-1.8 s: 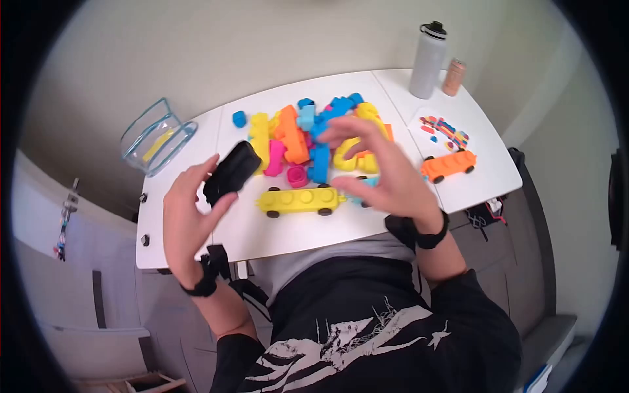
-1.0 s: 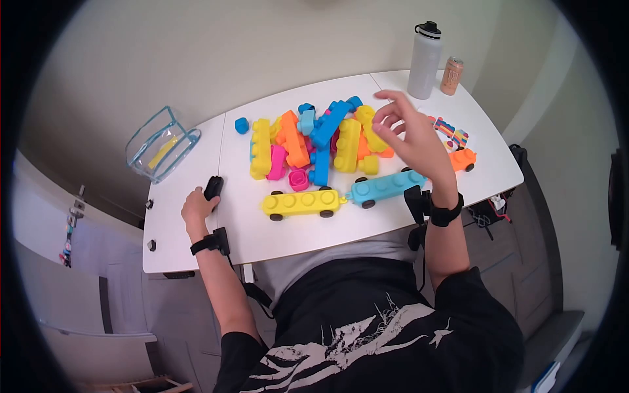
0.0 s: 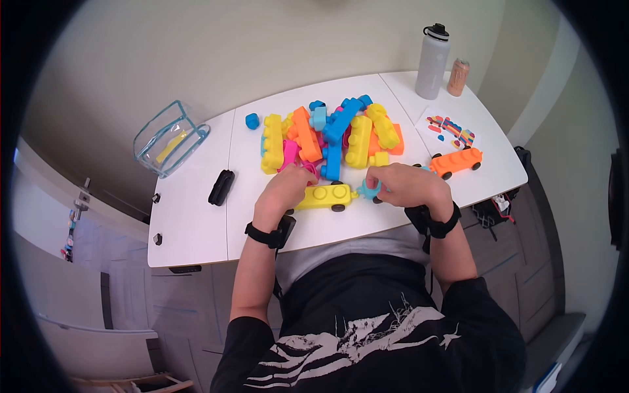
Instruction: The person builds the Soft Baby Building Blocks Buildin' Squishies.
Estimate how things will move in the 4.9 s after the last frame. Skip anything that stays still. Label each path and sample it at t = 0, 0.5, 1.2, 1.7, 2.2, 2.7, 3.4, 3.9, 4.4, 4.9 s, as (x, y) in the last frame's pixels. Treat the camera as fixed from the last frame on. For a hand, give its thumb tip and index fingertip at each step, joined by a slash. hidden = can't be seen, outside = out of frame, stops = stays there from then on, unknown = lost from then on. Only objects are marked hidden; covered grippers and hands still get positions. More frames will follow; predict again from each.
yellow wheeled train base: (317, 196) (317, 196) (311, 201) (312, 202) (310, 201) stops
light blue wheeled train base: (371, 189) (389, 182) (398, 181) stops
small pink block: (309, 170) (278, 164) (283, 199) (285, 203) (283, 200) (273, 208) stops
pink two-stud block: hidden hidden hidden hidden hidden hidden hidden (348, 126) (323, 134) (297, 177)
left hand: (308, 185)/(309, 183) (284, 173)/(275, 153) (283, 197)/(280, 189) (284, 199)/(282, 192) (282, 211)/(276, 196) (284, 199)/(277, 176) (281, 197)/(276, 174) (282, 194)/(277, 174) (289, 181)/(283, 148) (290, 187)/(286, 160)
right hand: (383, 191)/(375, 183) (360, 199)/(353, 183) (346, 212)/(341, 198) (348, 215)/(338, 194) (343, 216)/(335, 194) (348, 151)/(351, 151) (352, 147)/(354, 144) (349, 115)/(352, 119) (341, 131)/(332, 128) (330, 170)/(325, 155)

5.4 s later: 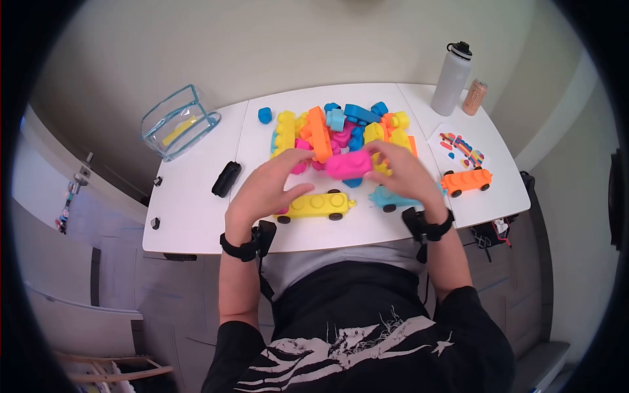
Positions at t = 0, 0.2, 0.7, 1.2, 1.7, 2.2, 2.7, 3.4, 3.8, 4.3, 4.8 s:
pink two-stud block: (349, 164) (403, 128) (427, 137) (422, 139) (415, 139) stops
pink three-stud block: (341, 139) (341, 139) (341, 139) (344, 136) (339, 110) (326, 143) (317, 192) (318, 196) (322, 200) stops
left hand: (310, 182)/(312, 156) (298, 155)/(302, 138) (333, 136)/(336, 132) (335, 131)/(335, 125) (328, 114)/(326, 104) (293, 148)/(300, 130) (287, 195)/(298, 179) (288, 201)/(299, 184) (291, 204)/(299, 189) (270, 172)/(270, 162) (271, 175)/(271, 153)
right hand: (365, 174)/(368, 150) (411, 139)/(422, 126) (430, 141)/(443, 137) (424, 151)/(436, 141) (415, 150)/(426, 137) (401, 149)/(408, 125) (347, 195)/(336, 174) (349, 195)/(340, 181) (347, 201)/(340, 187) (353, 199)/(344, 185) (354, 200)/(344, 186)

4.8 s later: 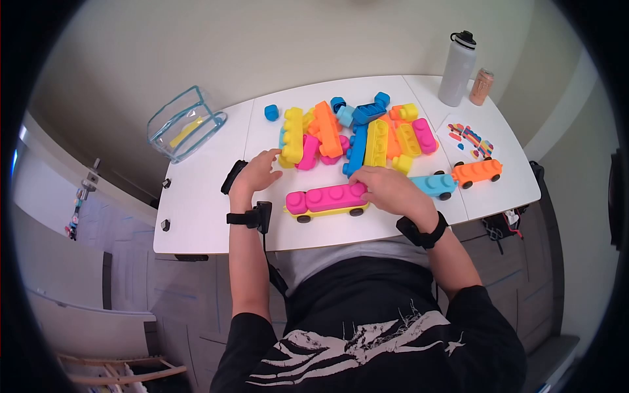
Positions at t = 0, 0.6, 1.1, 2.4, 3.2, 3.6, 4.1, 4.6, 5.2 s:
yellow wheeled train base: (329, 211) (328, 212) (328, 213) (325, 214) (322, 213) (320, 214) (320, 210) (317, 210) (313, 211)
small pink block: (296, 202) (298, 201) (298, 202) (293, 205) (289, 205) (289, 210) (288, 207) (284, 208) (279, 209)
pink three-stud block: (335, 197) (335, 198) (335, 197) (335, 198) (331, 198) (332, 197) (326, 203) (324, 202) (318, 204)
small yellow block: (284, 162) (279, 158) (266, 165) (305, 196) (304, 197) (305, 195) (303, 193) (300, 192) (295, 194)
light blue two-stud block: (346, 116) (346, 116) (346, 116) (346, 116) (342, 129) (339, 138) (333, 189) (330, 184) (323, 188)
left hand: (280, 173)/(279, 150) (283, 166)/(273, 155) (264, 166)/(256, 157) (302, 199)/(299, 174) (298, 200)/(293, 172) (298, 193)/(295, 179) (297, 191)/(293, 179) (295, 190)/(291, 178) (288, 190)/(286, 178)
right hand: (365, 194)/(355, 180) (364, 202)/(356, 182) (366, 198)/(356, 181) (342, 144)/(337, 126) (339, 110)/(338, 107) (361, 133)/(349, 122) (352, 186)/(338, 179) (347, 178)/(332, 173) (342, 171)/(325, 167)

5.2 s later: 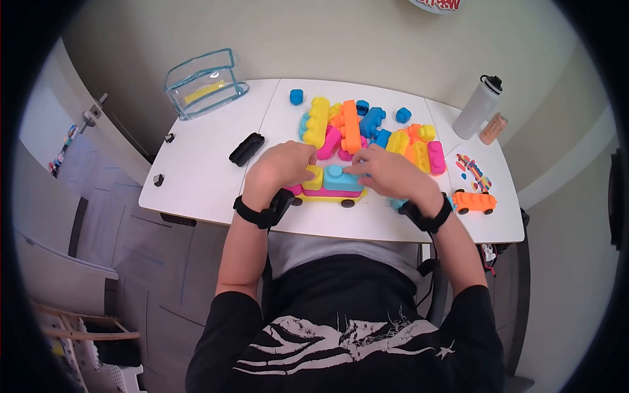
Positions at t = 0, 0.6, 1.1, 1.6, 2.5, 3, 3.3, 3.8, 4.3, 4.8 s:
small pink block: (294, 189) (290, 189) (289, 187) (286, 188) (287, 187) (283, 186) stops
small yellow block: (313, 178) (308, 177) (307, 176) (304, 176) (304, 177) (302, 176) stops
long orange block: (351, 127) (371, 114) (367, 133) (374, 118) stops
small orange block: hidden (337, 123) (337, 123) (338, 124) (326, 167) (324, 168) stops
small orange block: hidden hidden hidden hidden (337, 123) (337, 123) (337, 126) (336, 131) (334, 138) (346, 163)
left hand: (307, 172)/(308, 160) (303, 172)/(303, 161) (301, 173)/(303, 159) (297, 172)/(300, 158) (297, 173)/(301, 160) (293, 170)/(298, 149) (294, 172)/(299, 146) (302, 170)/(305, 147) (297, 170)/(294, 155) (296, 172)/(292, 161)
right hand: (364, 168)/(348, 160) (369, 129)/(376, 108) (363, 128)/(362, 118) (347, 132)/(341, 124) (335, 164)/(322, 152) (347, 116)/(347, 114) (342, 122)/(339, 118) (337, 118)/(334, 107) (340, 144)/(335, 124) (358, 169)/(347, 149)

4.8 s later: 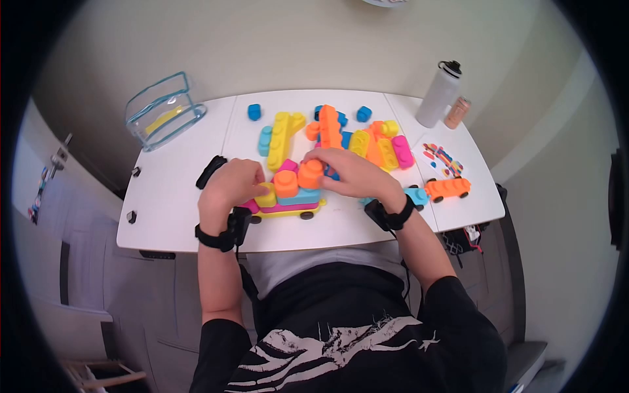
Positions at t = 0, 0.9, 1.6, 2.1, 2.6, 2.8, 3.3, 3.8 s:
yellow wheeled train base: (283, 213) (285, 213) (278, 214) (275, 216) (269, 217) (260, 216) (264, 210) (264, 210)
light blue wheeled train base: (405, 198) (391, 199) (355, 199) (343, 202) (346, 202) (338, 204) (322, 208) (322, 208)
small pink block: (250, 205) (252, 207) hidden hidden hidden (229, 205) (220, 199) (210, 193)
pink three-stud block: (290, 207) (294, 206) (286, 208) (282, 210) (274, 212) (265, 209) (251, 207) (251, 207)
small yellow block: (265, 195) (267, 198) (260, 201) (256, 203) (249, 202) (239, 199) (229, 193) (218, 186)
light blue two-stud block: (300, 196) (298, 199) (290, 200) (286, 202) (278, 204) (269, 201) (255, 199) (255, 199)
long orange block: (329, 128) (329, 128) (329, 128) (329, 128) (336, 130) (337, 130) (322, 148) (327, 179)
small orange block: (286, 184) (287, 184) (275, 185) (270, 186) (259, 189) (249, 185) (229, 180) (229, 180)
small orange block: (311, 174) (310, 181) (297, 183) (294, 186) (283, 188) (271, 187) (251, 186) (251, 186)
left hand: (262, 190)/(256, 180) (288, 172)/(281, 155) (274, 183)/(274, 169) (270, 184)/(270, 171) (259, 189)/(260, 173) (245, 185)/(250, 167) (257, 174)/(262, 130) (291, 190)/(299, 160)
right hand: (323, 179)/(310, 159) (397, 199)/(391, 171) (358, 206)/(351, 183) (342, 204)/(334, 184) (337, 159)/(323, 141) (339, 151)/(331, 141) (370, 137)/(352, 133) (367, 167)/(361, 153)

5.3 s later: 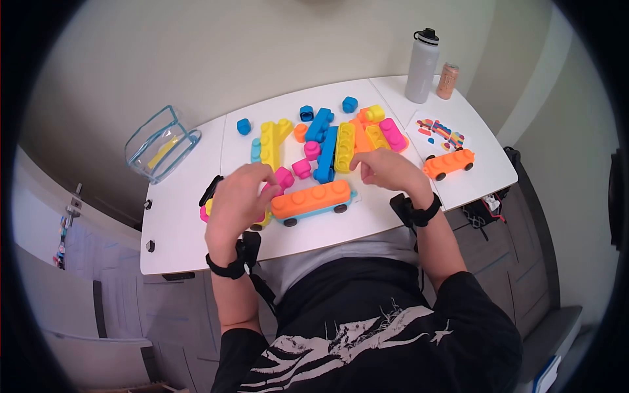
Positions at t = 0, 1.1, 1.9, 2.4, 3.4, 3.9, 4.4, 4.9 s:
small blue block: (307, 113) (307, 113) (307, 113) (307, 113) (299, 120) (277, 173) (271, 205) (268, 202)
left hand: (275, 189)/(271, 181) (242, 193)/(235, 175) (246, 188)/(239, 170) (245, 189)/(239, 170) (244, 201)/(238, 186) (230, 195)/(236, 178) (231, 194)/(238, 179) (225, 191)/(234, 174)
right hand: (368, 179)/(356, 165) (353, 173)/(352, 162) (365, 158)/(362, 146) (307, 126)/(304, 106) (304, 124)/(303, 119) (283, 187)/(265, 169) (280, 212)/(260, 199) (339, 149)/(326, 141)

